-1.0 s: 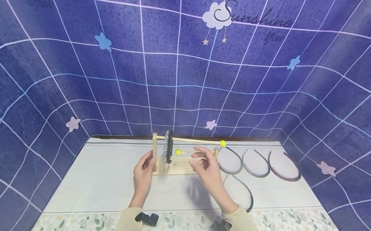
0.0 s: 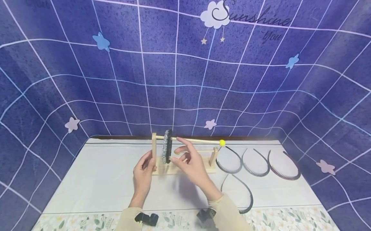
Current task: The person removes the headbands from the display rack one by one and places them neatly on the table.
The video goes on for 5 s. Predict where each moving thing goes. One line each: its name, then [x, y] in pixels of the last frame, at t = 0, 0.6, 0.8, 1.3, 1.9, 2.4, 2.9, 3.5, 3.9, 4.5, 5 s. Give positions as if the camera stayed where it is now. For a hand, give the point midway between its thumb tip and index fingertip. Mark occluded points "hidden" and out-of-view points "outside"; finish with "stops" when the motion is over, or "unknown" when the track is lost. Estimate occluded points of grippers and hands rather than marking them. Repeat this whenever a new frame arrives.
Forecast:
black toothed headband: [169, 146] [169, 146] [169, 146] [169, 146] [170, 146] [170, 145] [174, 142] [177, 139] [181, 137] [192, 138] [201, 136]
right hand: [170, 148] [165, 146] [165, 145] [164, 144] [165, 144] [166, 143] [170, 139] [175, 136] [179, 135] [189, 137] [200, 135]

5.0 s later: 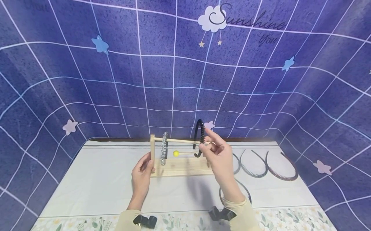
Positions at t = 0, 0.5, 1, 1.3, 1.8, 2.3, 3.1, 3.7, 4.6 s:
black toothed headband: [199, 137] [209, 136] [218, 136] [224, 136] [231, 138] [238, 140] [245, 149] [250, 157] [256, 162]
right hand: [199, 137] [211, 135] [220, 134] [226, 134] [234, 138] [239, 144] [248, 155] [250, 164] [256, 176]

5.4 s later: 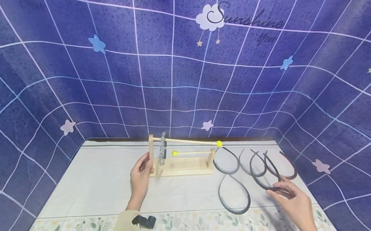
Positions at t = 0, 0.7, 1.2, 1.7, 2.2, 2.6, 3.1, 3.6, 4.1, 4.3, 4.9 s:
black toothed headband: [265, 171] [266, 183] [268, 190] [270, 198] [269, 201] stops
right hand: [266, 188] [268, 200] [273, 207] [277, 215] [278, 218] [275, 218] [278, 211] [283, 201] [276, 190] [272, 187] [258, 181]

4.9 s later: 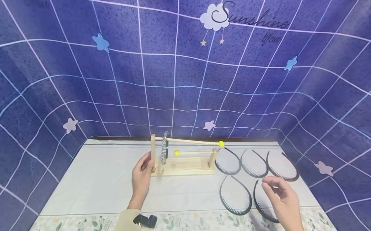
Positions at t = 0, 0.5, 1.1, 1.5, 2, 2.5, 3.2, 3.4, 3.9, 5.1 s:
right hand: [260, 182] [250, 177] [229, 172] [215, 171] [198, 166] [187, 163] [167, 153] [163, 152] [159, 153] [165, 146]

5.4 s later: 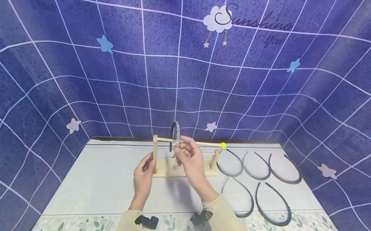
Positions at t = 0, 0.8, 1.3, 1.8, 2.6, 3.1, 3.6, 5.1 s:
silver rhinestone headband: [175, 139] [195, 133] [203, 133] [214, 133] [230, 134] [236, 138] [245, 143] [254, 161]
right hand: [172, 144] [193, 138] [203, 139] [215, 139] [231, 139] [236, 143] [240, 150] [254, 172]

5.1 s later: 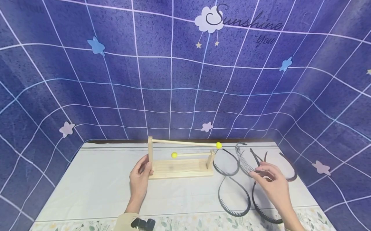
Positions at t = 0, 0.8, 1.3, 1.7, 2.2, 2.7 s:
silver rhinestone headband: [249, 160] [271, 171] [277, 190] [294, 198] [302, 206] [303, 206]
right hand: [250, 171] [271, 188] [284, 206] [301, 213] [312, 222] [310, 221]

